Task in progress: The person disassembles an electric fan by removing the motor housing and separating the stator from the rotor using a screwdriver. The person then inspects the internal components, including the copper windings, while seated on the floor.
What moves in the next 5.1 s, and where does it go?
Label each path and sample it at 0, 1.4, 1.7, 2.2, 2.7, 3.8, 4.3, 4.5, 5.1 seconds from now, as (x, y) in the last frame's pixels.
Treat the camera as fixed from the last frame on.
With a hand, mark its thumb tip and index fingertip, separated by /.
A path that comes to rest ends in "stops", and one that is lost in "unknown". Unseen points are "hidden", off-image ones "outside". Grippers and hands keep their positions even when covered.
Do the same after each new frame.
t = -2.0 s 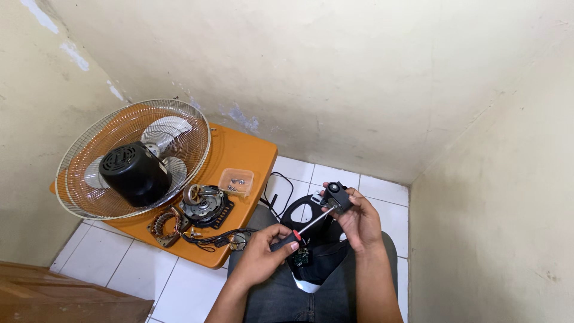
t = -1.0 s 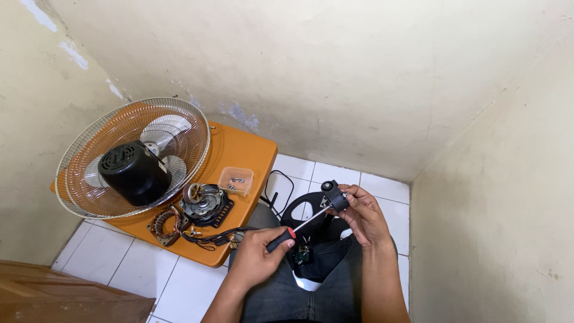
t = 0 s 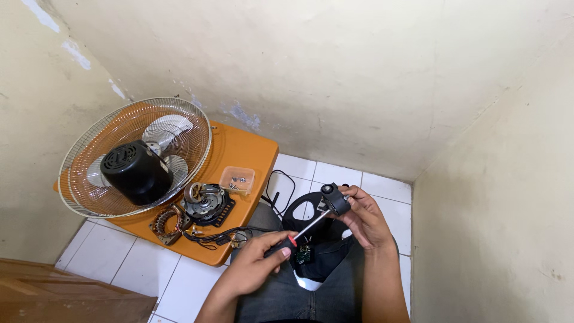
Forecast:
red and black screwdriver: (296, 238) (298, 227) (298, 233) (301, 235) (308, 231) (307, 233) (308, 225) (302, 229) (277, 224)
black fan neck joint with metal bracket: (334, 200) (330, 200) (333, 199) (333, 194) (334, 195) (333, 197) (337, 191) (342, 189) (314, 204)
left hand: (291, 251)/(300, 234) (292, 244)/(302, 217) (294, 244)/(302, 222) (296, 243)/(308, 223) (301, 249)/(314, 224) (297, 256)/(315, 226) (305, 242)/(314, 218) (305, 239)/(300, 205) (294, 228)/(291, 224)
right hand: (351, 199)/(345, 196) (340, 196)/(337, 197) (347, 197)/(343, 195) (347, 189)/(342, 189) (346, 188)/(342, 190) (346, 188)/(341, 191) (350, 187)/(345, 182) (356, 187)/(347, 173) (313, 207)/(314, 192)

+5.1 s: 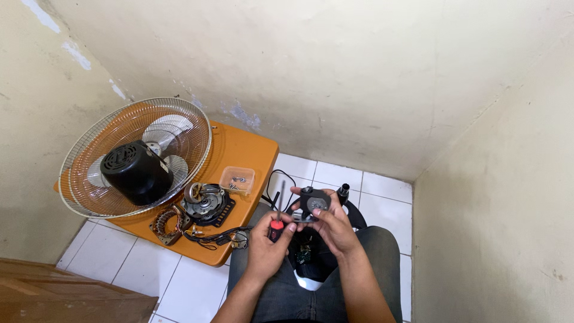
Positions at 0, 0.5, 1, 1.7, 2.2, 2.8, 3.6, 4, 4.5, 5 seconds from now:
red and black screwdriver: (277, 223) (268, 220) (262, 217) (247, 218) (249, 218) (262, 211) (267, 201) (267, 205) (269, 206) (261, 205)
black fan neck joint with metal bracket: (314, 203) (290, 212) (284, 210) (272, 210) (275, 212) (286, 209) (288, 203) (299, 202) (298, 201) (290, 197)
left hand: (294, 226)/(291, 223) (284, 223)/(281, 205) (276, 219)/(275, 202) (269, 218)/(260, 201) (275, 221)/(262, 204) (291, 220)/(274, 197) (272, 201)/(279, 196) (284, 205)/(282, 199) (291, 210)/(283, 198) (278, 206)/(275, 196)
right hand: (313, 206)/(314, 191) (287, 228)/(292, 191) (280, 231)/(289, 191) (318, 201)/(299, 194) (303, 209)/(292, 200) (304, 204)/(298, 196) (287, 222)/(285, 209) (305, 212)/(302, 203) (300, 213)/(299, 202) (301, 205)/(300, 191)

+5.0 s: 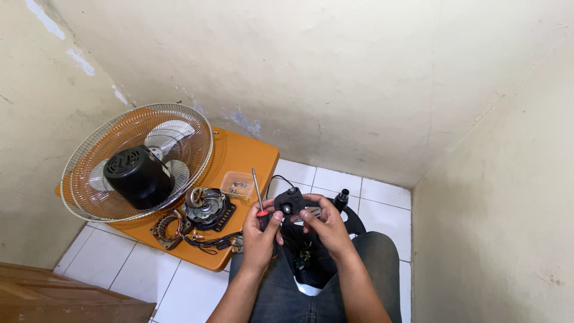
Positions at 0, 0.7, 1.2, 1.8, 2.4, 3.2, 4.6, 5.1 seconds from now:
red and black screwdriver: (262, 212) (255, 213) (256, 215) (253, 216) (255, 217) (257, 218) (280, 229) (277, 225)
black fan neck joint with metal bracket: (291, 204) (284, 202) (288, 208) (284, 206) (285, 207) (285, 225) (304, 223) (294, 221)
left hand: (279, 212)/(276, 202) (278, 216)/(270, 209) (279, 220)/(271, 210) (277, 219)/(268, 209) (280, 222)/(268, 213) (272, 220)/(270, 213) (275, 233)/(291, 212) (269, 221)/(289, 212)
right hand: (302, 212)/(301, 198) (306, 212)/(300, 190) (313, 201)/(297, 217) (304, 210)/(297, 197) (303, 211)/(298, 198) (285, 256)/(290, 201) (288, 250)/(296, 206) (284, 248)/(293, 209)

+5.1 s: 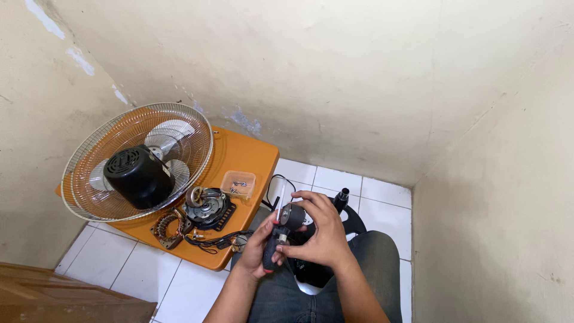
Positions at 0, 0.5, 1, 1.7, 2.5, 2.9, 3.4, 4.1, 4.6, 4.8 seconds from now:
red and black screwdriver: (275, 224) (254, 218) (268, 221) (256, 215) (256, 221) (250, 216) (263, 220) (257, 220) (267, 223) (270, 222)
black fan neck joint with metal bracket: (292, 220) (291, 219) (296, 224) (286, 224) (290, 221) (282, 214) (292, 221) stops
left hand: (268, 220)/(288, 210) (286, 223)/(266, 208) (281, 221)/(282, 215) (273, 223)/(267, 211) (286, 230)/(270, 217) (275, 219)/(260, 212) (290, 228)/(276, 215) (280, 225)/(269, 214) (302, 237)/(279, 212) (305, 238)/(280, 211)
right hand: (283, 247)/(292, 208) (290, 243)/(298, 210) (284, 247)/(295, 206) (277, 245)/(284, 207) (279, 236)/(301, 205) (281, 239)/(298, 209) (280, 236)/(300, 205) (281, 240)/(295, 207) (285, 236)/(299, 205) (285, 234)/(296, 201)

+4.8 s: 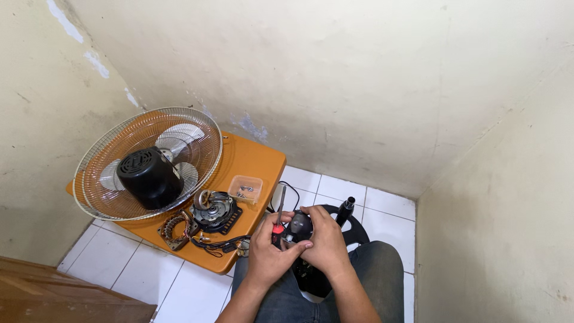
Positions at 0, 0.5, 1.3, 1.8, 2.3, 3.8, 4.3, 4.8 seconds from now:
red and black screwdriver: (278, 227) (264, 221) (270, 224) (267, 225) (263, 223) (275, 229) (271, 225) (264, 223)
black fan neck joint with metal bracket: (300, 226) (289, 221) (299, 228) (296, 224) (290, 218) (301, 224) (297, 227) (293, 221)
left hand: (312, 245)/(288, 217) (288, 226)/(274, 214) (299, 237)/(283, 216) (297, 235)/(279, 217) (283, 225)/(276, 215) (307, 243)/(285, 216) (306, 240)/(280, 217) (289, 228)/(276, 215)

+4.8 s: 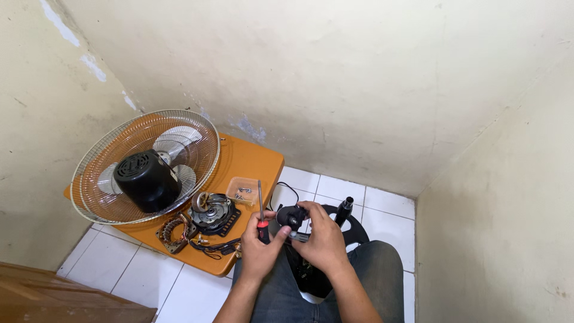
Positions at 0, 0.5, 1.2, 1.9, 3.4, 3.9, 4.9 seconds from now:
red and black screwdriver: (263, 223) (256, 222) (253, 225) (255, 241) (262, 238) (254, 234) (257, 222)
black fan neck joint with metal bracket: (291, 220) (286, 216) (281, 221) (281, 225) (281, 223) (292, 218) (279, 221)
left hand: (287, 227)/(274, 215) (276, 222)/(268, 208) (272, 225)/(266, 214) (271, 238)/(264, 231) (278, 237)/(271, 227) (270, 232)/(265, 223) (273, 223)/(265, 214)
right hand: (293, 238)/(299, 203) (294, 237)/(291, 196) (284, 223)/(279, 208) (292, 218)/(279, 215) (287, 223)/(285, 210) (302, 215)/(293, 206) (285, 224)/(285, 206)

